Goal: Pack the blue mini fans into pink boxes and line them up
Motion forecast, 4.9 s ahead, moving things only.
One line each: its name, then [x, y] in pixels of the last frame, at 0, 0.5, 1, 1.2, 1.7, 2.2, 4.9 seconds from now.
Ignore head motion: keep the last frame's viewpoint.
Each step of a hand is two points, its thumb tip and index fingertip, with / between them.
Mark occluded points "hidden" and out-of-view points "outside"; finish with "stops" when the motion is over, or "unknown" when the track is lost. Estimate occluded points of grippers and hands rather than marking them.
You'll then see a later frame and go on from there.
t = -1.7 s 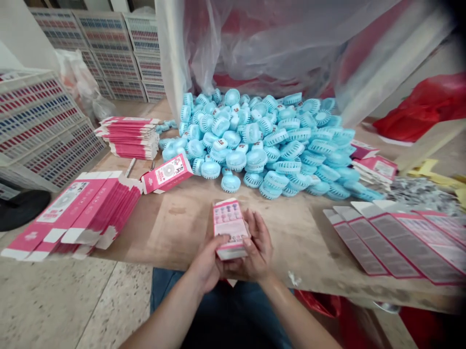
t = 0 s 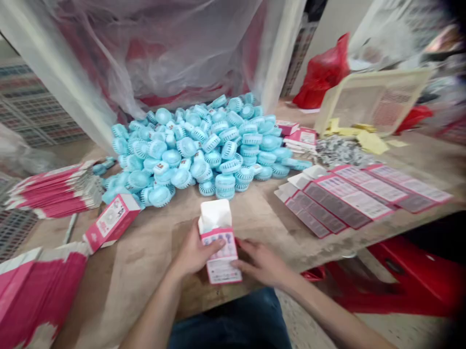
pink fan box: [220, 247] [294, 222] stops
pink fan box: [111, 221] [104, 229] [202, 292] [221, 290] [249, 279] [225, 267] [297, 220]
left hand: [226, 241]/[218, 226] [157, 212]/[132, 195] [217, 273]/[223, 254] [197, 263]/[217, 243] [236, 309]/[233, 247] unknown
right hand: [234, 262]/[226, 245] [261, 273]/[254, 264] [223, 273]/[213, 252] [239, 259]/[230, 239] [246, 264]/[244, 241] [230, 291]/[228, 260] [226, 279]/[218, 239]

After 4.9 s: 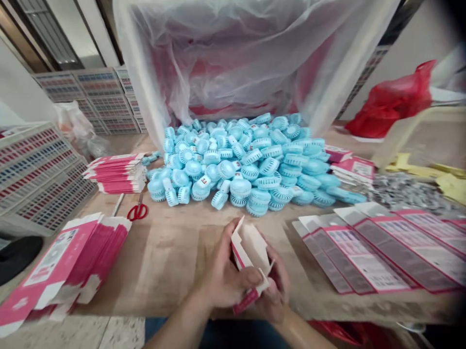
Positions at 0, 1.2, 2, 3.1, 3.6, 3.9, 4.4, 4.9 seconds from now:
pink fan box: [250, 264] [253, 273] [240, 264] [311, 254] stops
pink fan box: hidden hidden hidden hidden [75, 253] [131, 255] [274, 261] [295, 282]
left hand: [259, 278]/[241, 219] [238, 253]/[245, 252] [210, 179]/[200, 175] [307, 248]/[296, 231] [101, 230]/[76, 226] unknown
right hand: [266, 287]/[260, 246] [260, 281]/[262, 257] [243, 291]/[250, 268] [343, 287]/[329, 270] unknown

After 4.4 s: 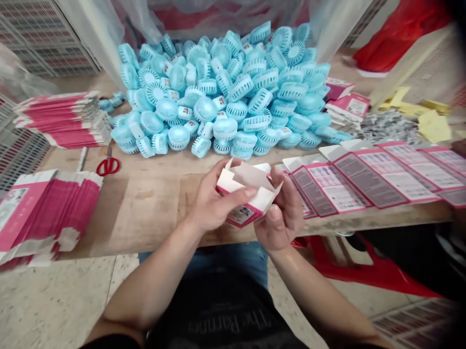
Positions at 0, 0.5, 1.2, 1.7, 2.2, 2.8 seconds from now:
pink fan box: [248, 194] [266, 211] [226, 211] [224, 221] [231, 206] [231, 210]
blue mini fan: [202, 144] [202, 144] [202, 144] [202, 144] [196, 144] [243, 178]
left hand: [253, 193]/[239, 166] [252, 205]/[275, 189] [212, 208]/[208, 194] [217, 231]/[230, 219] [201, 140]/[194, 137] [227, 186]/[235, 149]
right hand: [267, 209]/[285, 181] [274, 219]/[282, 200] [243, 234]/[252, 209] [225, 239]/[237, 212] [226, 226]/[235, 208] [225, 224]/[230, 205]

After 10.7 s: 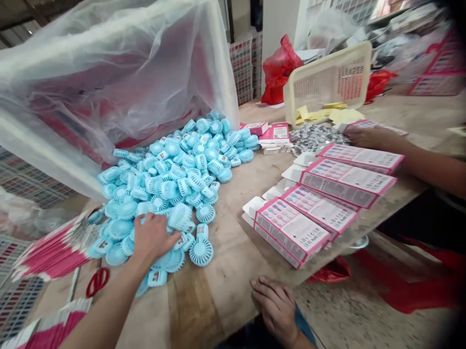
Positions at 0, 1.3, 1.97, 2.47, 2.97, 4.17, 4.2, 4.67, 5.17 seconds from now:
pink fan box: hidden hidden [98, 327] [207, 319] [228, 332] [236, 337] [235, 335] [235, 344] [233, 310]
blue mini fan: hidden [135, 328] [136, 327] [136, 326] [136, 326] [136, 326] [136, 326] [136, 326] [147, 310]
left hand: [179, 230]/[171, 226] [116, 346]/[114, 313] outside/[101, 293] [186, 339]/[178, 310] outside/[204, 346] outside/[206, 334] outside/[205, 330] outside/[204, 335] [149, 313]/[149, 294]

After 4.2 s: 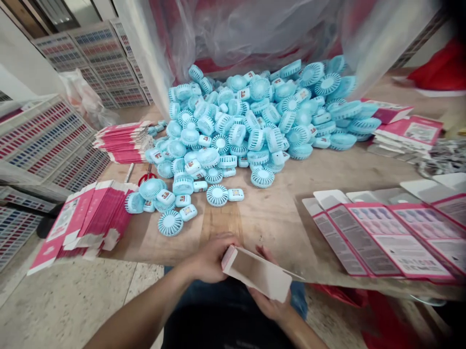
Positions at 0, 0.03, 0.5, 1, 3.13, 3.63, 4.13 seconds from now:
pink fan box: [257, 273] [256, 272] [249, 276] [253, 255] [320, 232] stops
pink fan box: hidden hidden hidden hidden [92, 210] [80, 207] [276, 267]
blue mini fan: [175, 221] [175, 221] [175, 221] [184, 216] hidden hidden hidden
left hand: [243, 279]/[242, 259] [245, 278]/[242, 256] [241, 279]/[240, 258] [187, 219]/[188, 206] [108, 198]/[86, 193] [101, 192]/[73, 165] [301, 277]/[278, 209]
right hand: [248, 282]/[263, 253] [249, 281]/[263, 252] [249, 282]/[256, 260] [247, 276]/[249, 256] unknown

